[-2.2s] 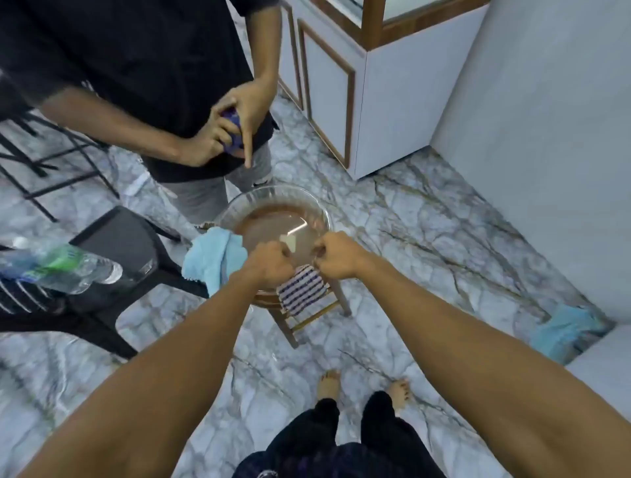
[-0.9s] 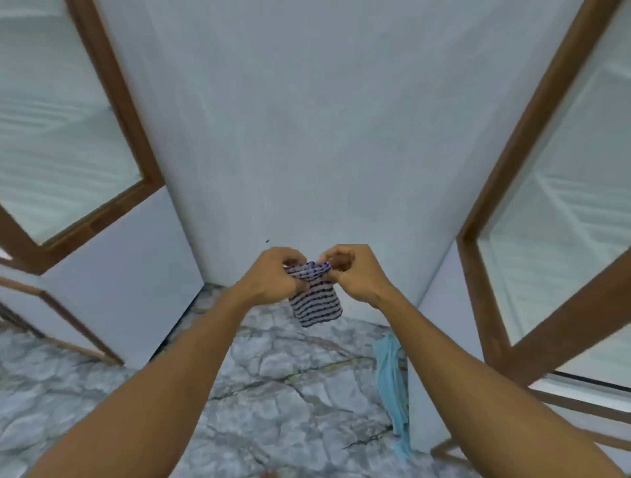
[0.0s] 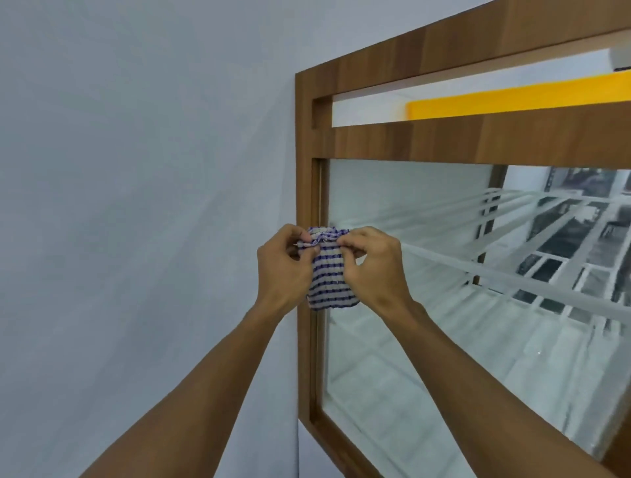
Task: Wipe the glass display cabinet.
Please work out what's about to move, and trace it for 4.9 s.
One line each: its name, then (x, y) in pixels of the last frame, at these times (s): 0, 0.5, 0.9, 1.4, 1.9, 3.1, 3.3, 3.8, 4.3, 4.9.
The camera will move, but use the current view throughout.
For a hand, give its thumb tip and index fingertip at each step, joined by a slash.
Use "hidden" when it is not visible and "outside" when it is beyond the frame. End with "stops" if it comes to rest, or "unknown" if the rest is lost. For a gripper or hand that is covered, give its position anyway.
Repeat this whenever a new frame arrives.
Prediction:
purple and white checked rag: (329, 269) (331, 199) (342, 191) (364, 197) (381, 197) (604, 237) (592, 233) (566, 247) (385, 215) (364, 212)
left hand: (312, 247)/(310, 243) (324, 189)/(324, 179) (358, 193)/(346, 164) (375, 207)/(369, 172) (404, 197)/(388, 166) outside outside/(625, 184) (604, 275)/(613, 212) (405, 227)/(399, 188) (385, 222)/(378, 189)
right hand: (349, 248)/(339, 239) (350, 179)/(346, 173) (383, 197)/(392, 159) (398, 202)/(407, 159) (463, 226)/(477, 181) outside outside outside (419, 229)/(432, 189) (415, 244)/(423, 208)

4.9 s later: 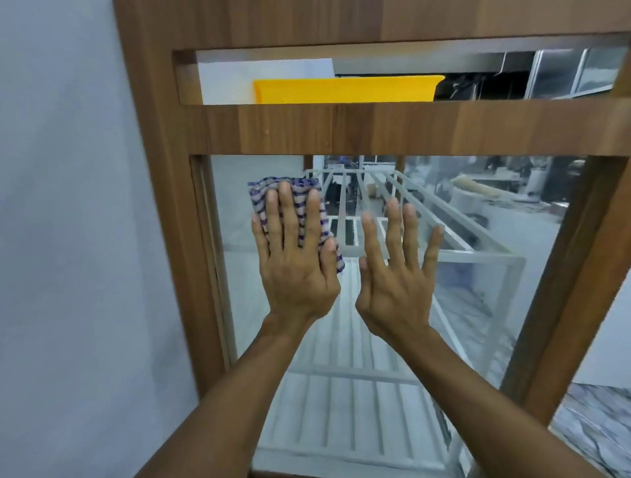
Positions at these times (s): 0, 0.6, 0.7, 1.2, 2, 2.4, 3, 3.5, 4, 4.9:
purple and white checked rag: (294, 225) (415, 253) (444, 235) (529, 248) (405, 260) (256, 268) (306, 307) (397, 285) (511, 312) (255, 356)
left hand: (326, 231)/(307, 191) (436, 267)/(440, 225) (473, 247)/(467, 202) (548, 270)/(561, 224) (425, 279)/(425, 236) (284, 276)/(264, 235) (328, 317)/(320, 279) (421, 305)/(419, 263) (537, 337)/(552, 296) (279, 366)/(259, 329)
right hand: (368, 249)/(373, 208) (484, 250)/(497, 208) (509, 248)/(525, 204) (586, 262)/(615, 216) (443, 271)/(456, 226) (322, 282)/(318, 239) (401, 296)/(407, 260) (479, 309)/(505, 271) (540, 356)/(575, 318) (320, 372)/(326, 333)

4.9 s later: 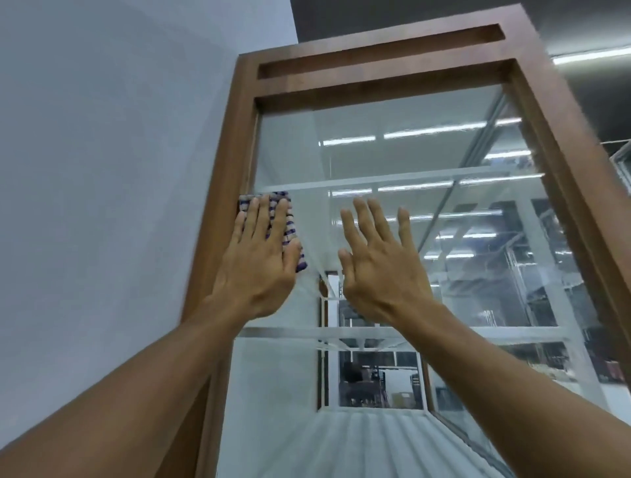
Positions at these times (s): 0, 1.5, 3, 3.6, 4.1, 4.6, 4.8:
purple and white checked rag: (270, 232) (553, 239) (380, 295) (523, 248) (526, 304) (354, 285) (287, 286)
left hand: (295, 237)/(281, 196) (601, 260)/(573, 206) (403, 319)/(395, 261) (562, 264)/(544, 210) (564, 335)/(549, 272) (382, 306)/(369, 250) (311, 304)/(299, 252)
right hand: (342, 248)/(345, 205) (615, 256)/(607, 203) (439, 293)/(440, 242) (578, 291)/(583, 230) (590, 322)/(598, 262) (394, 307)/(402, 255) (352, 311)/(357, 260)

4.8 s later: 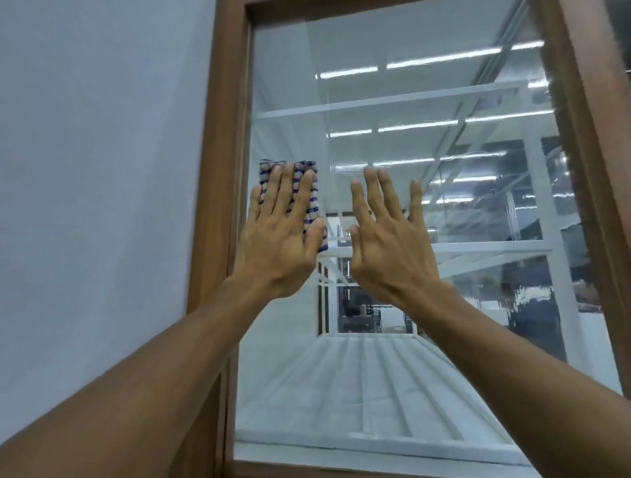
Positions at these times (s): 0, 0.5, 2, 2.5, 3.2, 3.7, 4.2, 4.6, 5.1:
purple and white checked rag: (292, 205) (390, 207) (317, 267) (341, 269) (476, 250) (579, 276) (440, 298) (290, 303) (427, 299)
left hand: (315, 221)/(302, 172) (423, 222)/(404, 171) (341, 284)/(330, 233) (366, 287)/(352, 234) (512, 273)/(494, 216) (626, 312)/(608, 248) (467, 328)/(458, 269) (315, 318)/(299, 266) (465, 323)/(445, 269)
right hand: (353, 227)/(359, 179) (443, 225)/(450, 177) (350, 280)/(359, 229) (394, 286)/(395, 238) (553, 284)/(559, 231) outside (481, 309)/(488, 256) (355, 318)/(354, 267) (479, 322)/(482, 272)

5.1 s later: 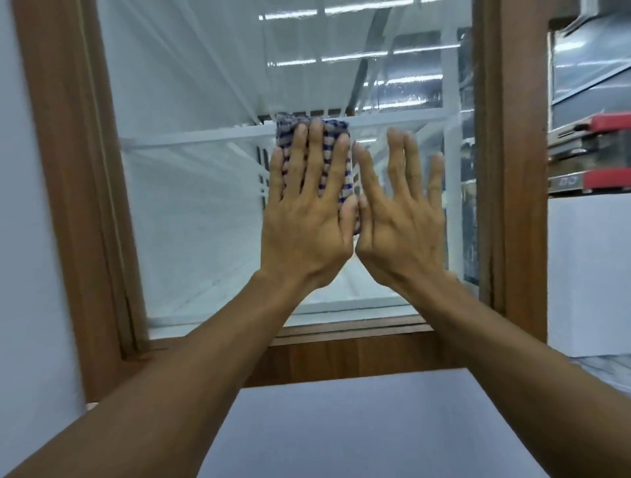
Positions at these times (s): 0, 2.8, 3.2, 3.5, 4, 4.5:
purple and white checked rag: (315, 172) hidden (309, 286) (282, 278) (218, 287) (146, 298)

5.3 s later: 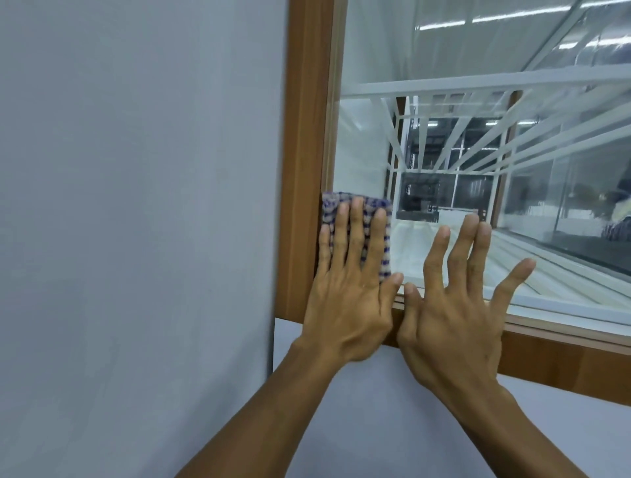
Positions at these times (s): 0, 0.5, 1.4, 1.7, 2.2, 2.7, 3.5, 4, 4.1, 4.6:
purple and white checked rag: (356, 239) (363, 182) outside outside outside outside outside outside outside outside
left hand: (392, 263)/(371, 206) (393, 197)/(379, 141) outside outside outside outside outside outside outside outside
right hand: (419, 277)/(456, 227) (411, 201)/(411, 150) outside outside outside outside outside outside outside outside

